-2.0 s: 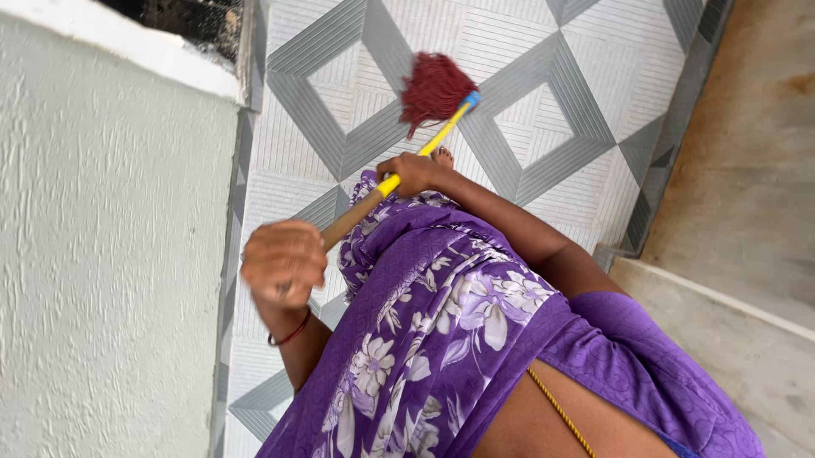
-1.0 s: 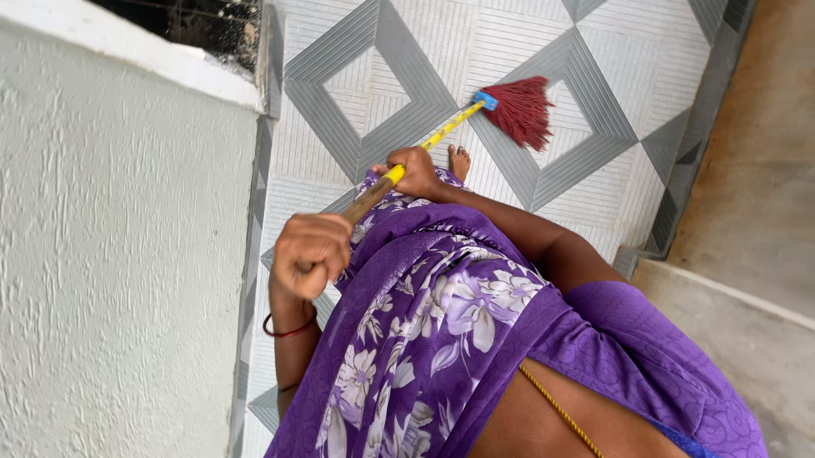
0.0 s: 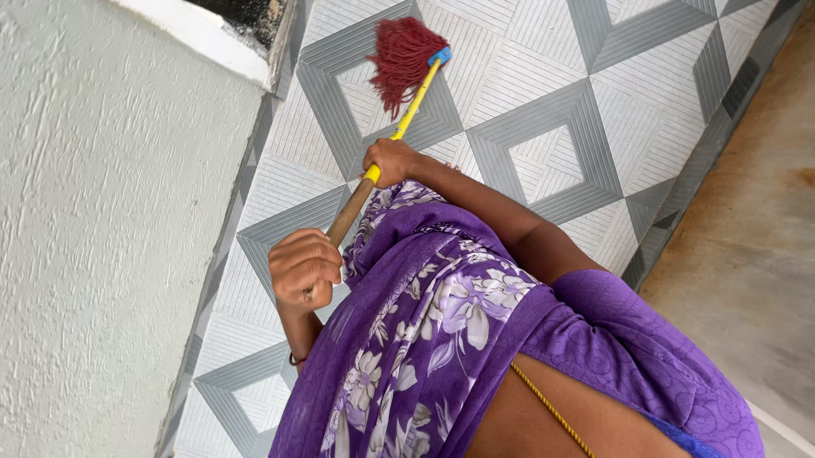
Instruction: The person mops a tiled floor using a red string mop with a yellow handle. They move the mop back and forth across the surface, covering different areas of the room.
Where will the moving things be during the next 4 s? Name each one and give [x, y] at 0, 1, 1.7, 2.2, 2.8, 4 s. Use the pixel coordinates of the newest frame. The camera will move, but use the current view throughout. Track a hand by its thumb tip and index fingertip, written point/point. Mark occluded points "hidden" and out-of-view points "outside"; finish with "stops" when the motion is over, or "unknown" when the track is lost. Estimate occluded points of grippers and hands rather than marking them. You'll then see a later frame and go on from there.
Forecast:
red string mop with yellow handle: [404, 126] [616, 65] outside outside outside outside
left hand: [325, 265]/[333, 274] [563, 153]/[565, 163] [600, 57]/[599, 58] [649, 24]/[650, 17] outside outside
right hand: [363, 182]/[379, 177] [539, 104]/[547, 114] [567, 42]/[572, 56] outside/[614, 14] outside outside

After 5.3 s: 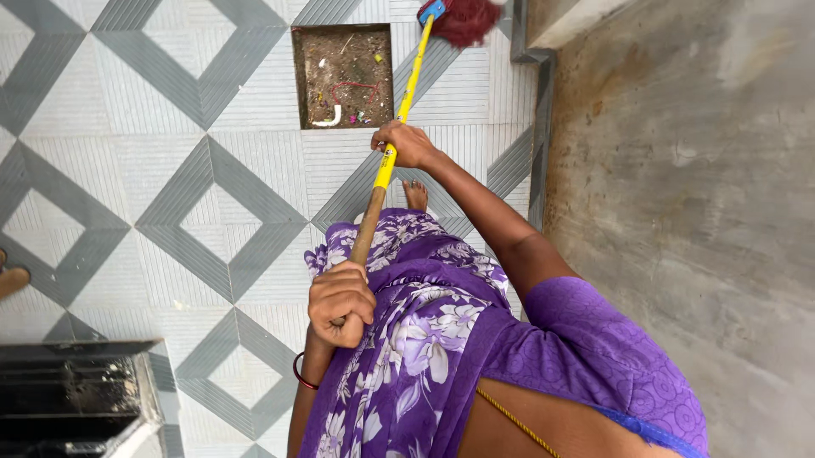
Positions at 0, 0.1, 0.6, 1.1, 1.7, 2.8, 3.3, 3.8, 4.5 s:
red string mop with yellow handle: [404, 109] [402, 114] [395, 282] outside outside outside outside outside [287, 398]
left hand: [354, 303]/[363, 313] [350, 321]/[357, 331] outside outside outside outside outside outside [397, 401]/[401, 405]
right hand: [382, 154]/[377, 148] [388, 159]/[380, 153] [397, 292]/[387, 288] [397, 441]/[393, 445] [395, 426]/[392, 443] [422, 452]/outside outside outside [317, 377]/[316, 377]

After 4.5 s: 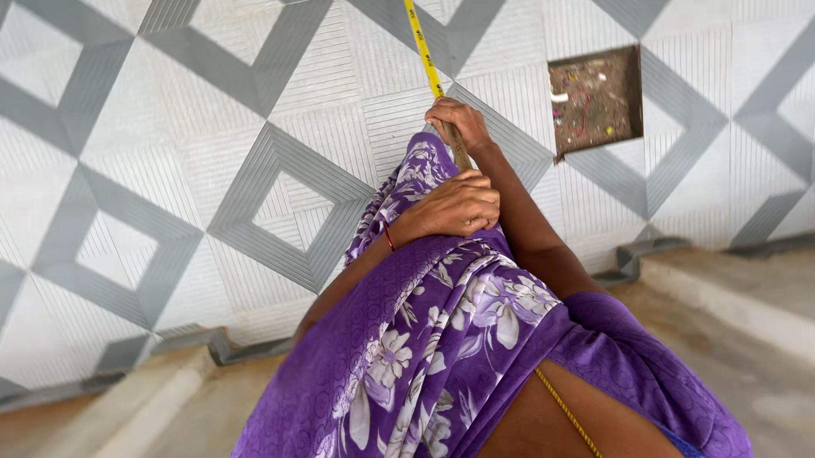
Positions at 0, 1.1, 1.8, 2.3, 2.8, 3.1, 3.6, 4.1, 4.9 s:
red string mop with yellow handle: [436, 87] [549, 56] [727, 39] outside outside outside outside outside outside
left hand: [486, 220]/[482, 224] [483, 135]/[494, 135] [697, 30]/[702, 35] outside outside outside outside outside outside
right hand: [429, 119]/[428, 118] [479, 115]/[477, 104] [616, 70]/[624, 72] [736, 96]/[733, 119] [780, 131]/[764, 144] outside/[801, 171] [770, 178]/[776, 186] outside outside

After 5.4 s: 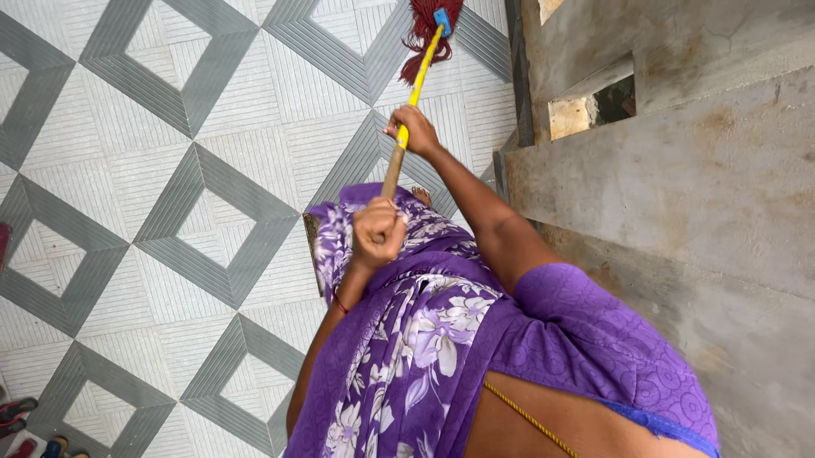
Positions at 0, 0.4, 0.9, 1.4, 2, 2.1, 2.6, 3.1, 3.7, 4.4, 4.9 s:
red string mop with yellow handle: [415, 95] [393, 193] [339, 281] [320, 256] [310, 228] [313, 219] [353, 202] [293, 358] [239, 367] [279, 158] [311, 191]
left hand: [402, 215]/[384, 239] [415, 438]/[366, 435] outside [355, 404]/[340, 419] [303, 432]/[307, 438] [300, 424]/[301, 432] [332, 384]/[336, 383] outside outside [337, 242]/[344, 250] [368, 262]/[372, 276]
right hand: [384, 131]/[397, 128] [362, 192]/[379, 191] [314, 273]/[335, 263] [315, 266]/[333, 259] [320, 255]/[330, 244] [324, 247]/[335, 238] [355, 227]/[367, 217] [303, 371]/[325, 350] [269, 353]/[291, 336] [314, 190]/[319, 178] [331, 208]/[342, 199]

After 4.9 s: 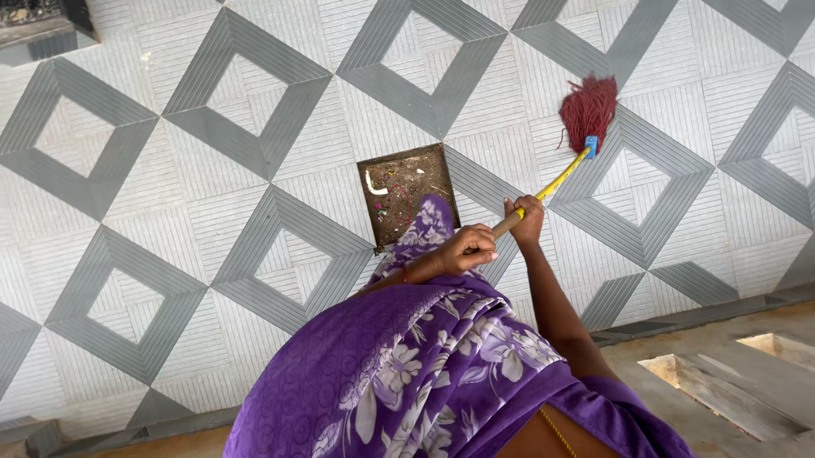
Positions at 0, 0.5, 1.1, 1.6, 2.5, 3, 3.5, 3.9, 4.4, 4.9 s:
red string mop with yellow handle: [545, 192] [415, 220] [418, 212] [530, 192] [788, 177] outside outside outside outside outside
left hand: [497, 259]/[478, 261] [398, 353]/[369, 356] [449, 358]/[427, 360] [588, 332]/[576, 332] [754, 204]/[742, 186] outside/[792, 83] outside outside outside outside
right hand: [505, 199]/[516, 210] [396, 232]/[410, 238] [411, 250]/[427, 244] [504, 234]/[522, 226] [672, 192]/[681, 207] [717, 145]/[729, 154] [732, 70]/[741, 61] [682, 86]/[683, 65] [721, 115]/[717, 104] [795, 190]/[795, 179]

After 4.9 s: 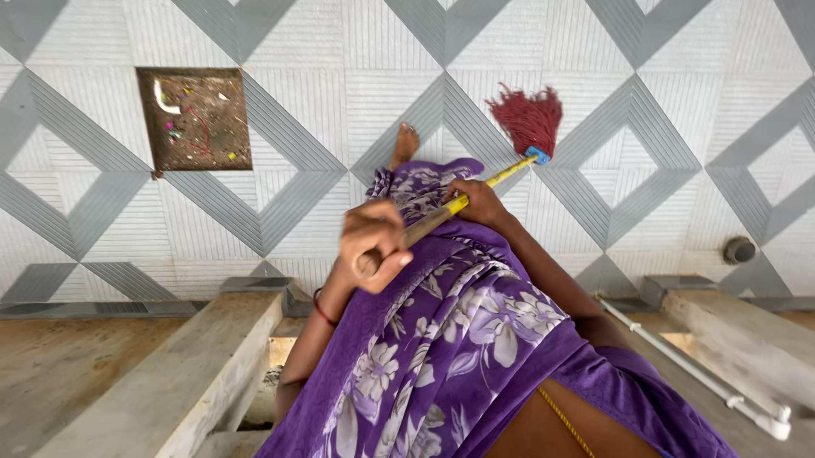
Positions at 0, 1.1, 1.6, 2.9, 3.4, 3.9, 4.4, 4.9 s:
red string mop with yellow handle: [497, 179] [446, 244] [380, 267] [564, 259] [393, 357] [463, 373] [659, 346] [653, 337]
left hand: [412, 253]/[383, 259] outside [529, 397]/[498, 407] [581, 412]/[541, 412] outside outside outside [636, 414]/[606, 406]
right hand: [448, 207]/[450, 196] [403, 283]/[411, 274] [396, 282]/[385, 282] [511, 257]/[514, 253] [406, 339]/[400, 336] [468, 345]/[463, 343] [593, 339]/[581, 328] [620, 311]/[615, 300]

